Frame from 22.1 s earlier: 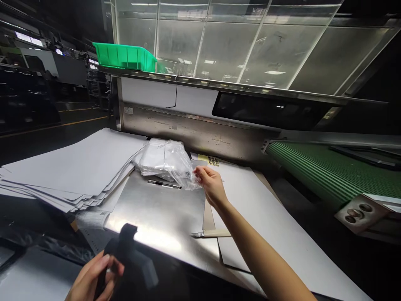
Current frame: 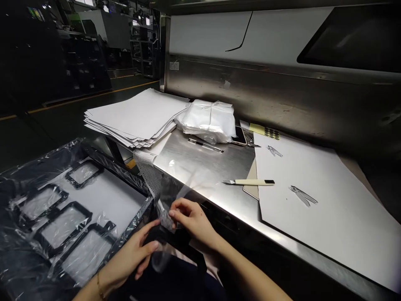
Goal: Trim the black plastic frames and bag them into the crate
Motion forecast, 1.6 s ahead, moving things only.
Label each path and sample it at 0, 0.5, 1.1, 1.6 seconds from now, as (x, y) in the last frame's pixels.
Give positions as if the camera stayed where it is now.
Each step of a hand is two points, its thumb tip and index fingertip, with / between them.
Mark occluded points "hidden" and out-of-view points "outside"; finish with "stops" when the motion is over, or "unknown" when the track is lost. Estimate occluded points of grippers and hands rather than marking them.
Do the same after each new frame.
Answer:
black plastic frame: (174, 258) (176, 254) (172, 258) (165, 267)
clear plastic bag: (170, 219) (176, 221) (183, 244) (184, 250)
left hand: (158, 237)/(159, 224) (160, 229)/(159, 222) (161, 230)/(161, 225) (157, 229)/(159, 235)
right hand: (172, 209)/(173, 214) (193, 220)/(193, 227) (199, 283)/(196, 286) (190, 279)/(191, 287)

